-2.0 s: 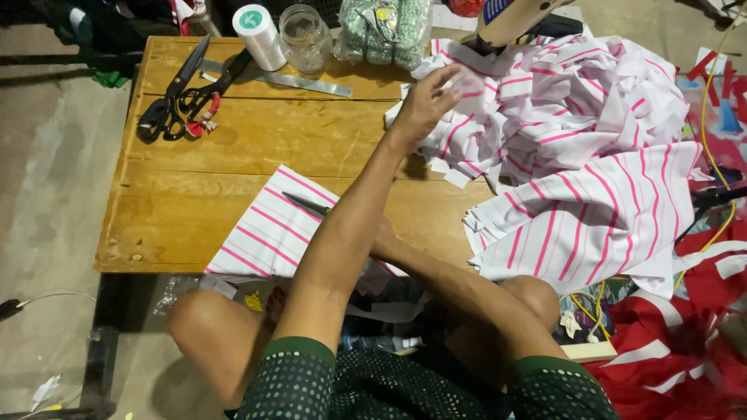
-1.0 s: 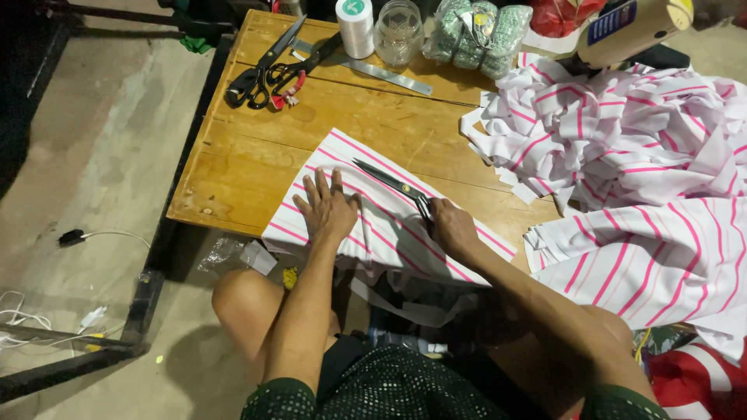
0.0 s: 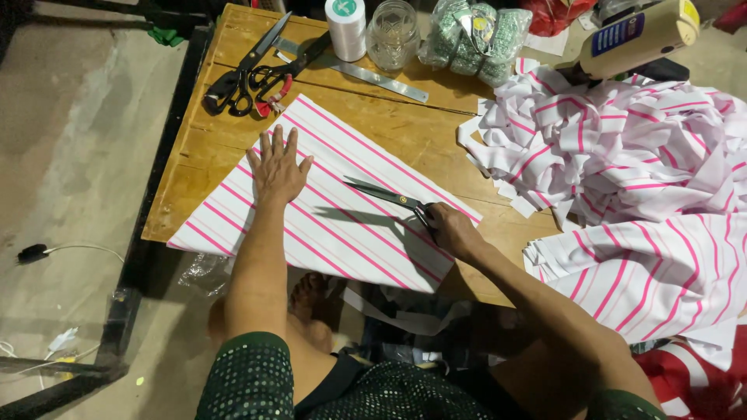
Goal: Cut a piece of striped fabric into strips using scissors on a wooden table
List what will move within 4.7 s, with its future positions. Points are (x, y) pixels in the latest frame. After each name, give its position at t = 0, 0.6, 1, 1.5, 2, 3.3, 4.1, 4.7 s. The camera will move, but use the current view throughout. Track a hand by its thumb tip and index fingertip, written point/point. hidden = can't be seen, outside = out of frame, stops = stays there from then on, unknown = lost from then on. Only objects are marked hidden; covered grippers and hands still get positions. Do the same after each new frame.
black-handled tailor scissors: (403, 201) (410, 180) (482, 236) (504, 286) (497, 258) (489, 254) (481, 247) (472, 243)
left hand: (311, 155)/(293, 131) (403, 231)/(374, 199) (414, 245)/(384, 208) stops
right hand: (429, 229)/(429, 217) (427, 218)/(432, 214) (498, 268)/(509, 266) (530, 315)/(541, 314) (517, 289)/(531, 292) (502, 288)/(519, 289) (498, 273)/(512, 279) (483, 268)/(499, 275)

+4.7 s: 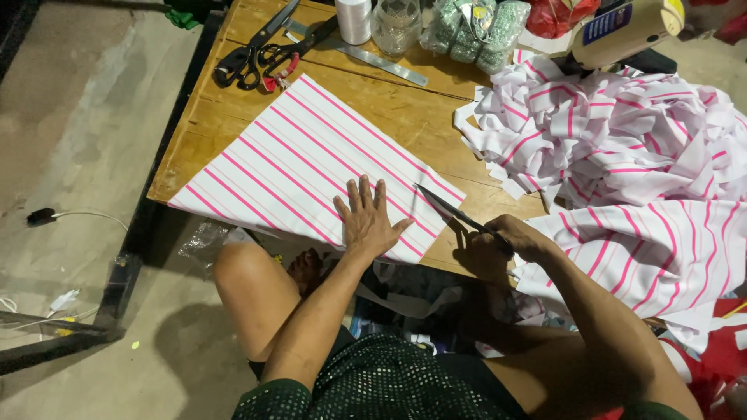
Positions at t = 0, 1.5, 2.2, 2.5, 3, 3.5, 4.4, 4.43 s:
black-handled tailor scissors: (463, 218) (443, 207) (437, 203) (435, 202) (430, 198) (423, 191) (416, 187) (416, 187)
white fabric panel with pink stripes: (317, 174) (317, 177) (321, 179) (323, 179) (325, 182) (327, 184) (333, 188) (333, 188)
left hand: (411, 222)/(379, 184) (413, 225)/(382, 186) (417, 232)/(386, 191) (420, 235)/(390, 193) (423, 240)/(394, 197) (426, 244)/(397, 199) (429, 248)/(404, 207) (430, 249)/(404, 207)
right hand: (473, 242)/(489, 251) (454, 233)/(470, 244) (453, 231)/(467, 238) (443, 229)/(460, 237) (445, 225)/(461, 230) (432, 218)/(448, 225) (426, 213)/(441, 221) (424, 212)/(441, 220)

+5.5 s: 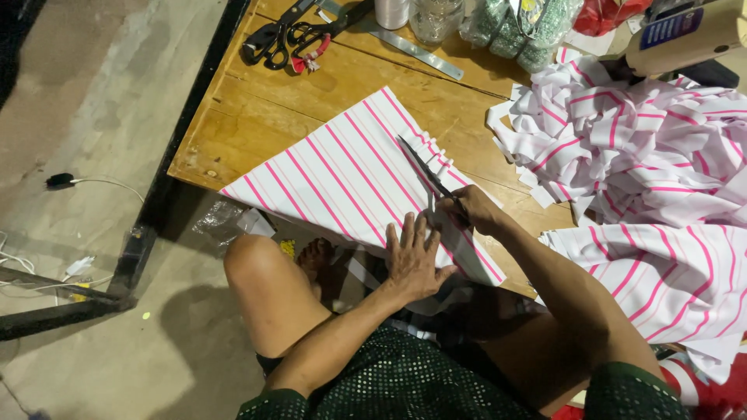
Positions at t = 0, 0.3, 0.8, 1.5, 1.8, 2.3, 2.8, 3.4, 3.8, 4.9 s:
black-handled tailor scissors: (433, 178) (432, 178) (427, 170) (422, 163) (421, 162) (415, 154) (412, 150) (415, 151) (402, 135) (401, 134)
left hand: (457, 266)/(437, 232) (394, 162)/(370, 132) (387, 156)/(362, 123) (388, 158)/(363, 123) (388, 158)/(363, 124) (388, 158)/(363, 123) (388, 157)/(363, 122) (388, 156)/(363, 121) (387, 156)/(362, 122) (380, 133)/(352, 102)
right hand: (436, 205)/(448, 216) (434, 207)/(448, 217) (428, 196)/(445, 206) (422, 188)/(439, 199) (426, 185)/(440, 196) (420, 179)/(432, 188) (412, 170)/(427, 180) (416, 176)/(431, 187) (405, 159)/(420, 167) (401, 153)/(421, 165)

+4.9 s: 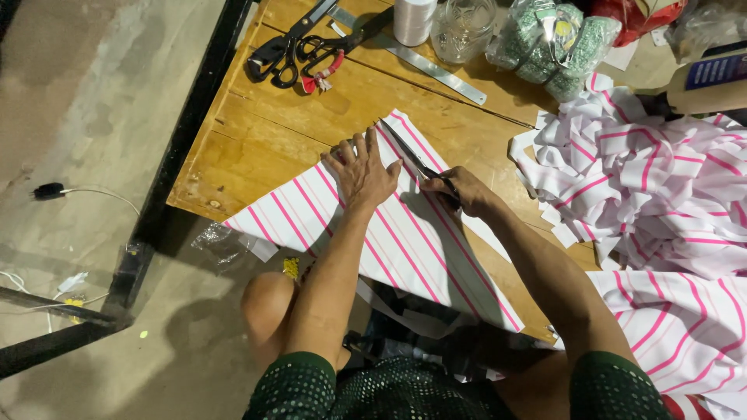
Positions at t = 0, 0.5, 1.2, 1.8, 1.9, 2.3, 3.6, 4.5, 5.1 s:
black-handled tailor scissors: (420, 166) (420, 166) (424, 160) (425, 225) (428, 226) (418, 222) (437, 198) (433, 217) (430, 223)
white fabric panel with pink stripes: (375, 222) (374, 220) (377, 220) (361, 217) (361, 217) (359, 212) (386, 225) (348, 189) (347, 184)
left hand: (397, 163)/(369, 129) (397, 163)/(367, 130) (393, 161)/(366, 131) (385, 155)/(369, 131) (396, 158)/(384, 137) (459, 180)/(457, 168) (396, 227)/(371, 190) (352, 158)/(330, 125) (347, 96)/(325, 69)
right hand: (420, 186)/(440, 199) (419, 188)/(438, 201) (424, 186)/(439, 201) (442, 253)/(449, 249) (440, 250)/(446, 249) (436, 244)/(441, 246) (459, 227)/(459, 226) (464, 253)/(462, 243) (458, 255)/(460, 252)

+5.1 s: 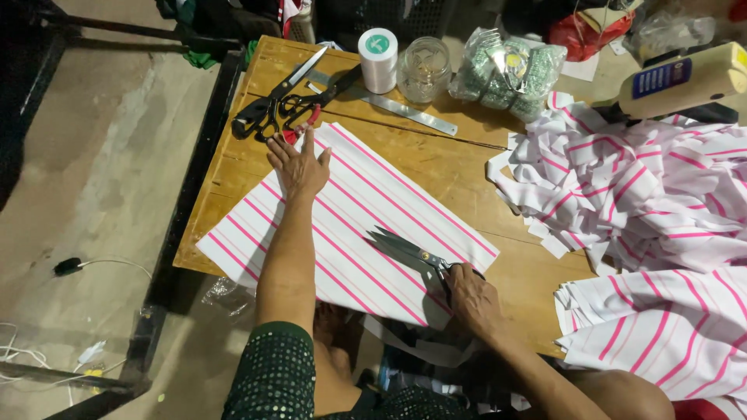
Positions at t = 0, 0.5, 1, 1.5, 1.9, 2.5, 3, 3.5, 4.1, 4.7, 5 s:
black-handled tailor scissors: (424, 255) (424, 256) (434, 243) (484, 270) (564, 305) (527, 304) (526, 298) (521, 297) (523, 298) (508, 290) (509, 291)
left hand: (329, 150)/(307, 129) (317, 143)/(286, 131) (348, 194)/(334, 173) (437, 300)/(418, 260) (459, 310)/(441, 265) (458, 310)/(443, 267) (459, 313)/(452, 278) (460, 313)/(452, 279) (459, 313)/(457, 283) (457, 316)/(459, 288) (458, 316)/(459, 289)
right hand: (455, 284)/(457, 280) (458, 285)/(457, 281) (460, 282)/(462, 268) (492, 306)/(506, 310) (570, 332)/(585, 343) (544, 343)/(554, 344) (543, 338)/(553, 340) (539, 336)/(553, 338) (540, 332)/(554, 339) (524, 332)/(539, 333) (532, 324)/(545, 333)

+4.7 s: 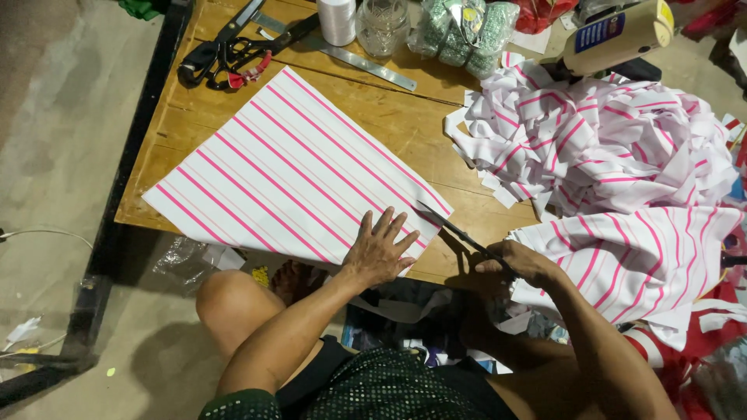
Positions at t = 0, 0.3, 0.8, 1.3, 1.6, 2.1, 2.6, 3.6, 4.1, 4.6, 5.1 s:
black-handled tailor scissors: (462, 234) (463, 236) (450, 230) (442, 224) (438, 224) (433, 220) (427, 216) (412, 204) (408, 198) stops
white fabric panel with pink stripes: (296, 177) (297, 177) (297, 179) (301, 179) (304, 181) (309, 184) (312, 184) (318, 188) (323, 190) (325, 191) (326, 196)
left hand: (414, 260)/(416, 233) (415, 260)/(417, 234) (414, 263)/(418, 237) (416, 268)/(419, 242) (416, 270)/(421, 244) (419, 273)/(423, 248) (422, 277)/(421, 254) (425, 288)/(424, 267) (425, 293)/(427, 270) (427, 297)/(429, 273) (352, 181)/(323, 150)
right hand: (475, 271)/(489, 273) (483, 265)/(494, 273) (467, 258)/(480, 267) (454, 256)/(469, 261) (448, 254)/(464, 261) (449, 250)/(461, 257) (436, 244)/(452, 252) (424, 230)/(438, 242) (413, 225)/(429, 235) (403, 217)/(419, 226) (406, 218)/(420, 228)

